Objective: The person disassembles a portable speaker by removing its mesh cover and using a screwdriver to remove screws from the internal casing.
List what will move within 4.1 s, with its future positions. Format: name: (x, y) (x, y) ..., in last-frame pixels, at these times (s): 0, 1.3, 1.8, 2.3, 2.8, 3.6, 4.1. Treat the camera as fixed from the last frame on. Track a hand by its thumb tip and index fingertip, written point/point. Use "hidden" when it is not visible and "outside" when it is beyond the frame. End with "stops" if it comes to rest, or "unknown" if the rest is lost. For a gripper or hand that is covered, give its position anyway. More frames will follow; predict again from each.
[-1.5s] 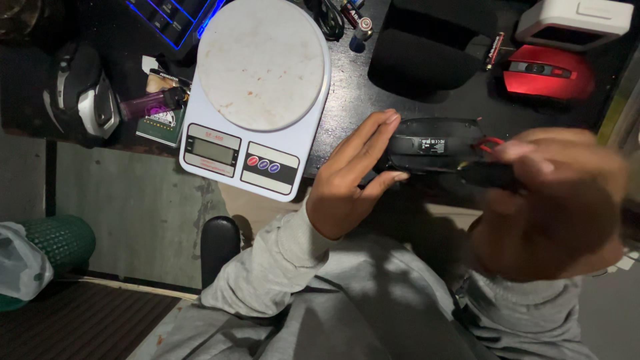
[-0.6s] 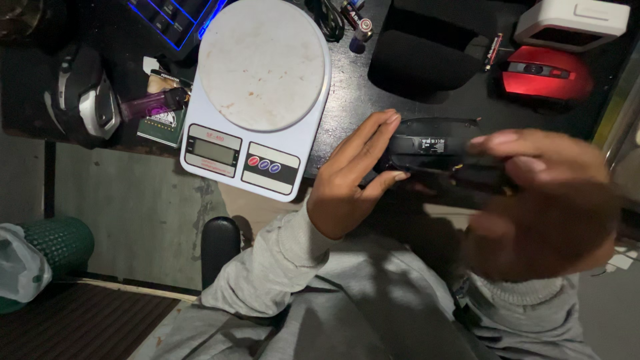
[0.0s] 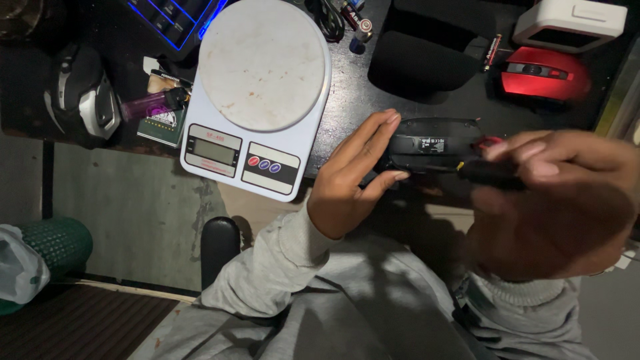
black and yellow screwdriver: (478, 172) (470, 177) (476, 182) (476, 179) (470, 179) (477, 179) (560, 190)
right hand: (488, 187)/(552, 161) (487, 182)/(502, 158) (488, 192)/(515, 163) (486, 191)/(540, 157) (493, 188)/(537, 156) (493, 179)/(546, 166) (531, 192)/(584, 173)

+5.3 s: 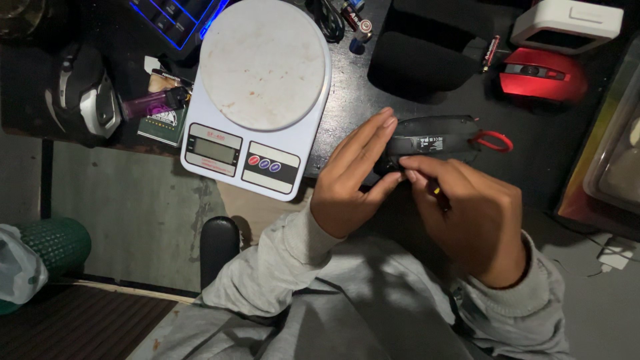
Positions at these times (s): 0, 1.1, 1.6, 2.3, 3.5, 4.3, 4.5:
black and yellow screwdriver: (438, 194) (508, 149) (626, 198) (555, 179) (557, 173) hidden hidden
left hand: (400, 175)/(391, 121) (399, 174)/(389, 119) (399, 174)/(390, 119) (398, 175)/(388, 121) (446, 187)/(422, 101) (431, 179)/(436, 113) (428, 180)/(436, 113)
right hand: (407, 173)/(409, 159) (490, 144)/(499, 122) (628, 199)/(617, 172) (563, 185)/(596, 162) (571, 191)/(576, 161) (579, 200)/(549, 190) (572, 189)/(550, 192)

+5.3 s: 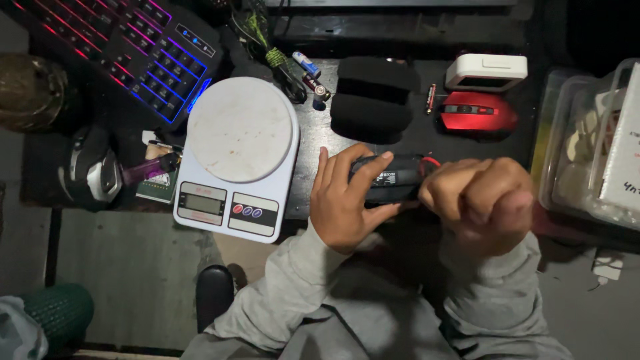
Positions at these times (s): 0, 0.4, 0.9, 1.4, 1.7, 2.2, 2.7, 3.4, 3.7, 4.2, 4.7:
black and yellow screwdriver: hidden hidden hidden (464, 184) (475, 186) (473, 191) (480, 186) (496, 187) (487, 187) stops
right hand: (532, 211)/(487, 219) (464, 180)/(441, 201) (511, 182)/(502, 221) (473, 204)/(489, 167) (504, 198)/(479, 171) (515, 206)/(471, 180) (532, 208)/(489, 170) (552, 209)/(492, 165) (543, 209)/(497, 174) (541, 226)/(523, 186) (538, 208)/(521, 172)

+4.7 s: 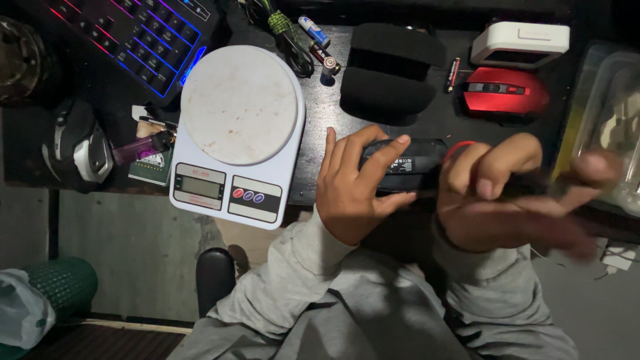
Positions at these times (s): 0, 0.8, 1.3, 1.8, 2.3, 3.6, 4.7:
black and yellow screwdriver: (520, 187) (490, 198) (489, 207) (506, 196) (505, 192) (510, 219) (460, 204)
right hand: (581, 208)/(566, 167) (558, 208)/(487, 189) (546, 236)/(501, 176) (531, 224)/(501, 183) (557, 207)/(512, 162) (471, 204)/(498, 195) (428, 190)/(445, 178)

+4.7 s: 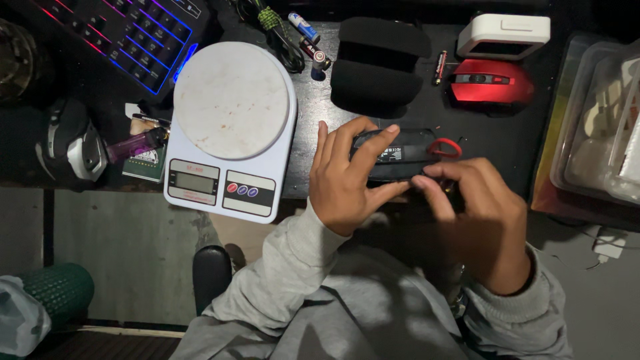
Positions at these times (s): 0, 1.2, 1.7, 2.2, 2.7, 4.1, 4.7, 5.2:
black portable speaker with red loop: (392, 155) (393, 156) (392, 155) (392, 154) (393, 153) (391, 160) (382, 164) (392, 162)
black and yellow screwdriver: (451, 191) (451, 192) (468, 194) (481, 176) (492, 162) (449, 210) (445, 202) (455, 190)
tiny black screw: hidden (419, 172) (433, 171) (462, 140) hidden (463, 140) stops
left hand: (406, 187)/(392, 128) (409, 187)/(392, 128) (413, 187)/(393, 126) (415, 185)/(392, 125) (414, 186)/(392, 125) (385, 202)/(352, 141) (384, 198)/(347, 138) (381, 195)/(358, 123)
right hand: (419, 179)/(436, 167) (422, 175)/(430, 167) (446, 170)/(446, 161) (468, 146)/(471, 143) (472, 141)/(479, 138) (420, 204)/(437, 176) (406, 205)/(427, 172) (427, 193)/(445, 134)

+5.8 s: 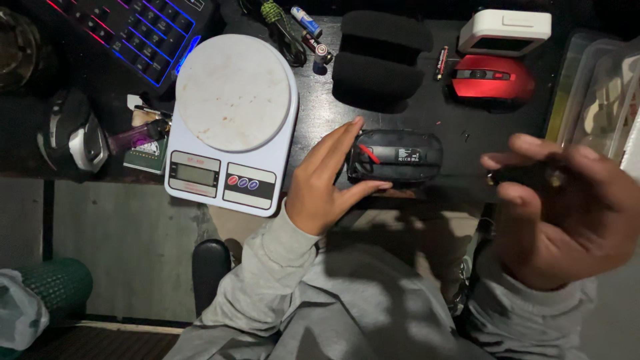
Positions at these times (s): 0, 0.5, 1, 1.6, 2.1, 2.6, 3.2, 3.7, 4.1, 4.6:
black and yellow screwdriver: (510, 177) (502, 179) (483, 178) (483, 185) (494, 183) (504, 181) (500, 185) (495, 186) (471, 186) (489, 180)
right hand: (513, 193)/(566, 167) (501, 187)/(547, 171) (488, 193)/(519, 164) (505, 190)/(499, 169) (530, 195)/(494, 186) (516, 203)/(507, 167) (530, 207)/(506, 167) (518, 187)/(506, 160) (476, 191)/(502, 158) (497, 214)/(494, 165)

